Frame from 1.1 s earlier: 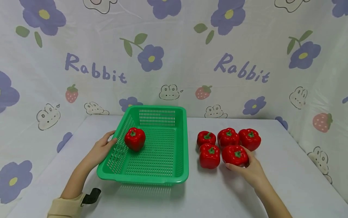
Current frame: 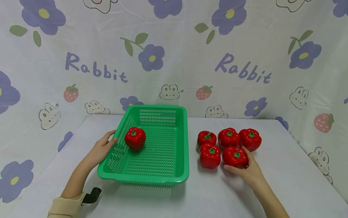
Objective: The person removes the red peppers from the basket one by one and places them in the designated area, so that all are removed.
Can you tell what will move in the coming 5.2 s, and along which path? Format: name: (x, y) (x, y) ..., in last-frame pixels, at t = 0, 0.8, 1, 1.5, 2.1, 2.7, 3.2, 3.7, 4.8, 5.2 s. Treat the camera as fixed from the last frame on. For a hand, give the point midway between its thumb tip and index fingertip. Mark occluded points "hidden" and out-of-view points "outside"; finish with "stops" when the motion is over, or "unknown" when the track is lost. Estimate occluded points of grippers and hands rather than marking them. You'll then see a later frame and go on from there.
right hand: (232, 151) (236, 141) (235, 137) (221, 128) (197, 118) (181, 111) (169, 107) (160, 105) unknown

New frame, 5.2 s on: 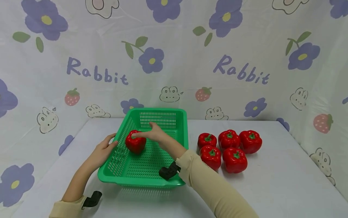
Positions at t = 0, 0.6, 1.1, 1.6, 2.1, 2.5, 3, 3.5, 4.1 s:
red bell pepper: (135, 142) (135, 142) (136, 142) (135, 142) (136, 139) (132, 136) (132, 132) (140, 130) (167, 132)
right hand: (148, 126) (146, 129) (142, 132) (141, 133) (141, 132) (138, 129) (138, 126) (144, 124) (170, 126)

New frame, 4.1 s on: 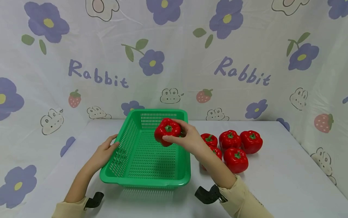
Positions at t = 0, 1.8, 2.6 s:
red bell pepper: (167, 132) (265, 154) (264, 162)
right hand: (171, 126) (263, 145) (261, 151)

